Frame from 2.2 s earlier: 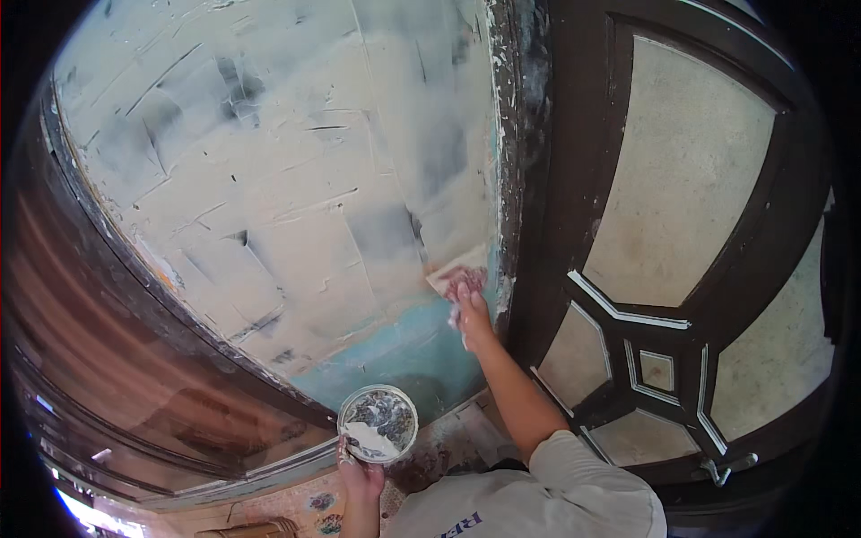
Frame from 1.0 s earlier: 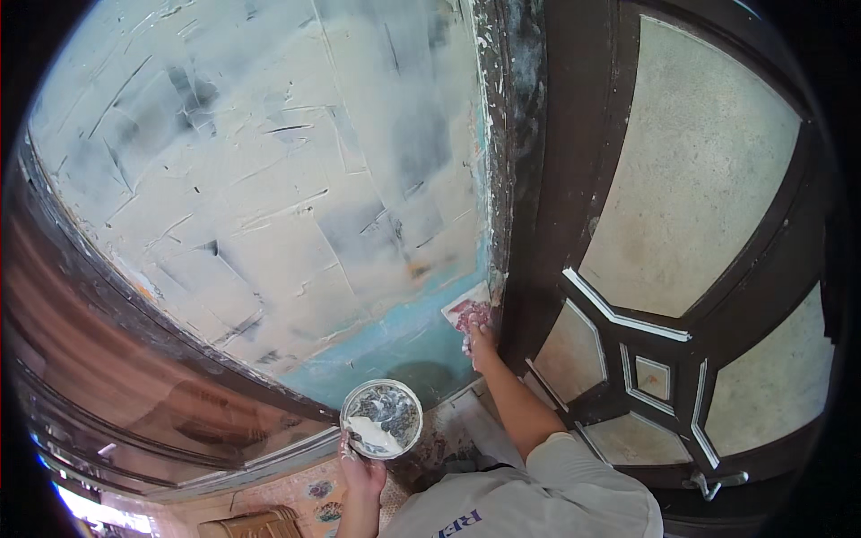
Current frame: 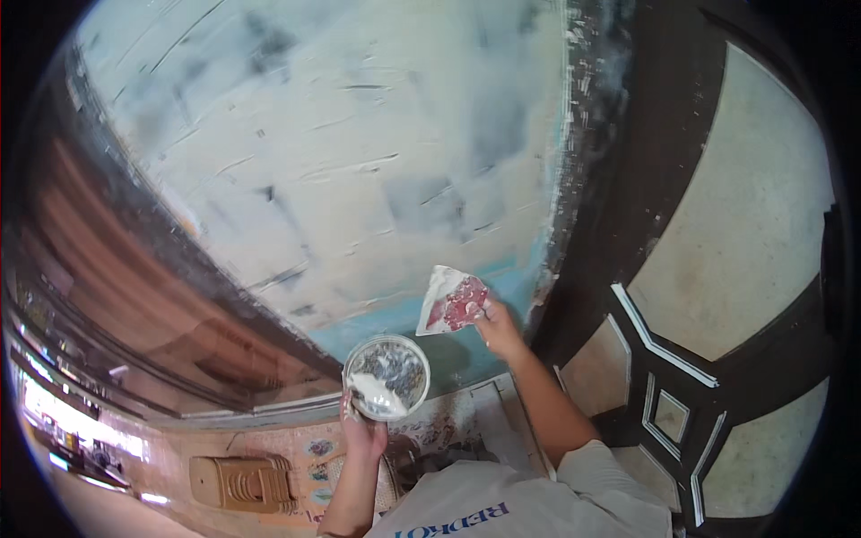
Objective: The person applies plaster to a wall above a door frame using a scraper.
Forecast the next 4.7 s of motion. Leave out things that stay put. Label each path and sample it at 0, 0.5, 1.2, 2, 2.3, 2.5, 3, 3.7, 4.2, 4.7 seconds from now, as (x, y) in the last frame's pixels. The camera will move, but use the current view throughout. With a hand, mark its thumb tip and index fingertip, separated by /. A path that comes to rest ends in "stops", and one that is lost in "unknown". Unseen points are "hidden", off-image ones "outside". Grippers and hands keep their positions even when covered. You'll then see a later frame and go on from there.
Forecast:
red plaster scraper: (452, 300) (365, 329) (331, 356) (318, 355) (344, 365) (370, 341) (341, 305) (220, 65) (207, 90) outside
round plaster container: (386, 377) (333, 353) (327, 361) (332, 367) (325, 366) (326, 366) (335, 365) (324, 358) (322, 360) (322, 367)
left hand: (347, 390)/(359, 377) (303, 370)/(304, 349) (293, 374)/(304, 357) (297, 378)/(306, 362) (292, 379)/(300, 364) (293, 381)/(301, 367) (300, 379)/(309, 362) (290, 374)/(298, 357) (291, 375)/(298, 359) (291, 381)/(298, 365)
right hand: (470, 304)/(465, 305) (385, 324)/(385, 320) (366, 376)/(343, 347) (352, 365)/(350, 353) (372, 370)/(378, 358) (385, 363)/(385, 354) (372, 310)/(367, 299) (249, 35)/(267, 21) (228, 50)/(243, 37) outside

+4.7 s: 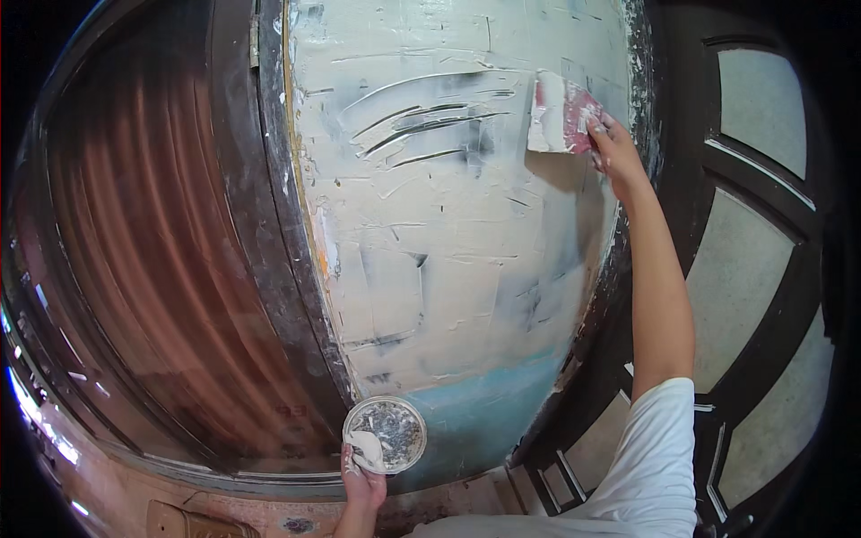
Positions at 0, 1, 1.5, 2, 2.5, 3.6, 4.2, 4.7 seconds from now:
red plaster scraper: (562, 116) (499, 376) (476, 306) (383, 149) (530, 122) (561, 125) (411, 131) (602, 132)
round plaster container: (385, 434) (450, 416) (433, 420) (391, 417) (391, 414) (416, 417) (436, 413) (449, 417)
left hand: (348, 445)/(356, 430) (411, 426)/(424, 411) (393, 438)/(403, 422) (349, 429)/(360, 412) (348, 425)/(359, 409) (375, 426)/(385, 412) (395, 417)/(407, 407) (407, 420)/(419, 412)
right hand: (586, 122)/(580, 121) (532, 349)/(514, 348) (505, 299)/(487, 291) (399, 144)/(404, 124) (537, 114)/(547, 106) (565, 116)/(581, 123) (426, 121)/(429, 107) (610, 127)/(615, 120)

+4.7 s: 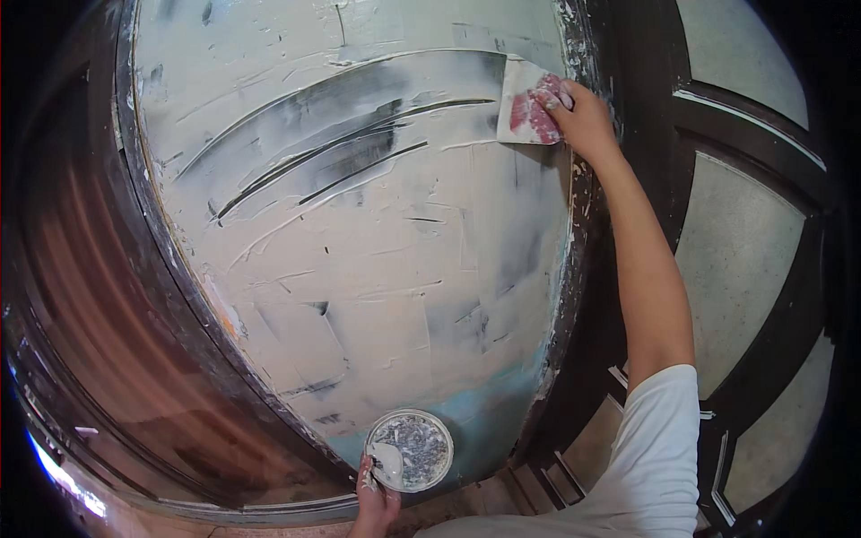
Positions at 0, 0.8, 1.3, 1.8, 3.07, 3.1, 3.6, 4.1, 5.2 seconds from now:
red plaster scraper: (531, 105) (501, 272) (487, 377) (490, 351) (509, 344) (514, 340) (595, 138) (535, 90) (170, 209)
round plaster container: (409, 451) (448, 436) (451, 426) (443, 441) (387, 453) (386, 453) (382, 455) (369, 459) (306, 480)
left hand: (364, 458)/(377, 448) (403, 444)/(418, 431) (400, 440)/(415, 422) (395, 459)/(408, 443) (344, 467)/(357, 451) (343, 467)/(356, 452) (338, 469)/(351, 451) (325, 471)/(340, 456) (269, 491)/(280, 475)
right hand: (539, 97)/(548, 87) (551, 263)/(522, 250) (505, 358)/(495, 359) (522, 351)/(521, 331) (541, 356)/(535, 334) (546, 346)/(542, 326) (611, 151)/(614, 131) (529, 111)/(537, 87) (176, 264)/(170, 220)

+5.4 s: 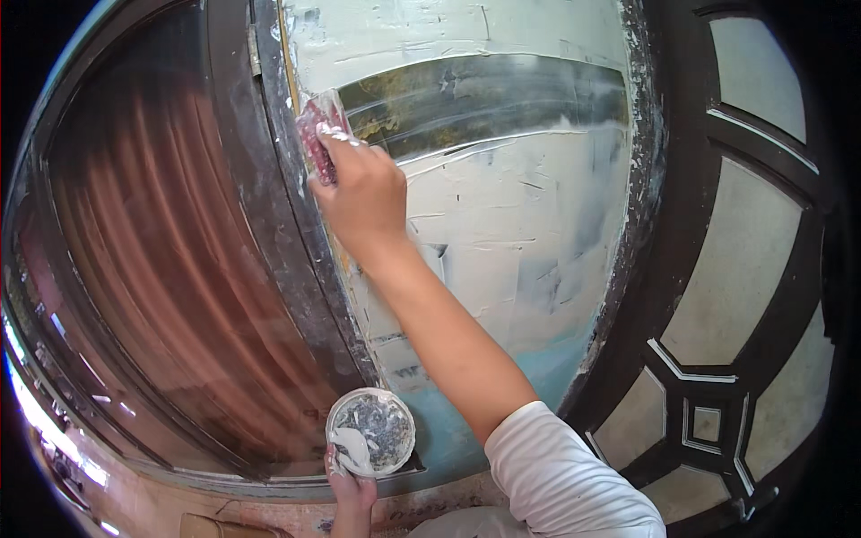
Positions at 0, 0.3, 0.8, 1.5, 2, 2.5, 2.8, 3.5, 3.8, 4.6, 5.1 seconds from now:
red plaster scraper: (323, 132) (356, 131) (379, 125) (453, 295) (490, 305) (478, 173) (374, 125) (447, 112) (518, 97) (597, 101) (640, 93)
round plaster container: (370, 432) (369, 426) (367, 434) (412, 393) (421, 392) (408, 394) (397, 401) (413, 392) (432, 383) (455, 395) (444, 397)
left hand: (329, 445)/(341, 428) (326, 439)/(338, 422) (326, 449)/(338, 432) (363, 409)/(378, 388) (381, 407)/(392, 386) (367, 415)/(377, 391) (359, 421)/(368, 399) (374, 411)/(383, 390) (393, 405)/(403, 383) (415, 417)/(426, 395) (401, 413)/(415, 393)
right hand: (315, 180)/(327, 140) (358, 154)/(366, 139) (396, 132)/(399, 118) (475, 303)/(467, 282) (508, 318)/(498, 300) (491, 199)/(491, 173) (429, 136)/(405, 114) (484, 109)/(454, 112) (549, 103)/(522, 98) (624, 111)/(603, 100) (653, 97)/(656, 89)

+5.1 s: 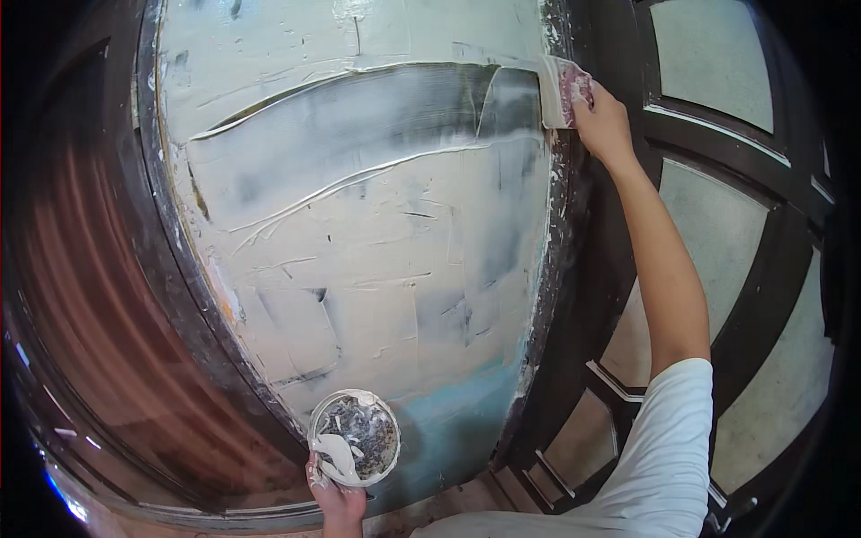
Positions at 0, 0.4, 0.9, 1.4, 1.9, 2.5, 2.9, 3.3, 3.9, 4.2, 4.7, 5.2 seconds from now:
red plaster scraper: (565, 94) (519, 87) (498, 82) (427, 80) (475, 93) (310, 94) (193, 39) (256, 273) (313, 130) (294, 66) (366, 361) (403, 14)
round plaster container: (354, 437) (350, 436) (335, 429) (316, 438) (313, 448) (327, 456) (309, 461) (290, 465) (302, 458) (308, 459) (319, 461) (321, 460)
left hand: (311, 453)/(324, 433) (308, 449)/(322, 430) (294, 438)/(307, 422) (274, 449)/(287, 431) (274, 459)/(288, 441) (288, 476)/(299, 458) unknown
right hand: (580, 97)/(585, 88) (519, 105)/(522, 107) (483, 105)/(489, 112) (403, 108)/(407, 114) (484, 88)/(496, 92) (364, 112)/(351, 95) (225, 38)/(223, 36) (281, 312)/(277, 309) (348, 156)/(329, 149) (321, 101)/(299, 87) (375, 387)/(366, 377) (425, 59)/(402, 34)

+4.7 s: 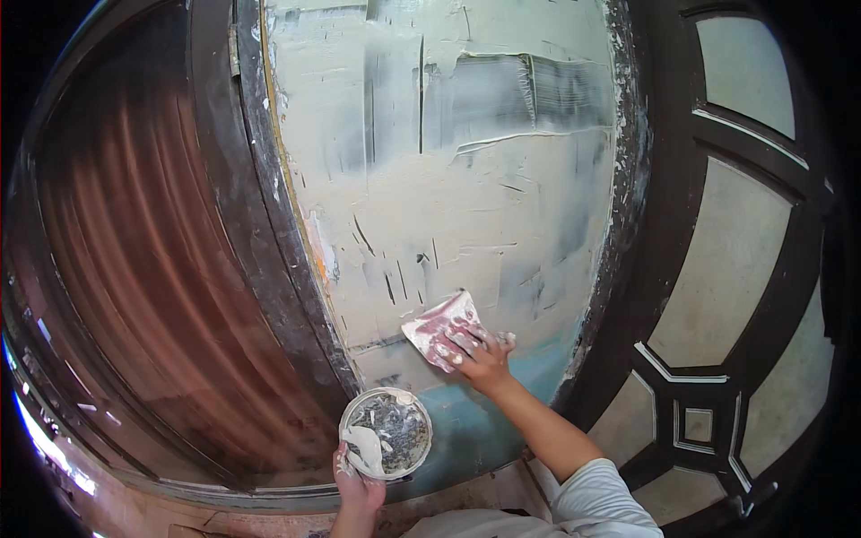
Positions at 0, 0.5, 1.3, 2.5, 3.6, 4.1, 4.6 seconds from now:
red plaster scraper: (444, 330) (506, 12) (522, 322) (547, 368) (511, 40) (499, 234) (548, 42)
round plaster container: (386, 433) (390, 431) (448, 428) (491, 405) (443, 403) (427, 405) (439, 408)
left hand: (341, 442)/(355, 427) (348, 445)/(361, 427) (408, 446)/(417, 430) (456, 427)/(451, 409) (401, 422)/(405, 407) (387, 421)/(392, 404) (397, 424)/(400, 407)
right hand: (450, 355)/(444, 345) (523, 54)/(505, 29) (538, 342)/(531, 331) (564, 367)/(558, 354) (533, 74)/(518, 49) (507, 262)/(501, 247) (556, 85)/(549, 70)

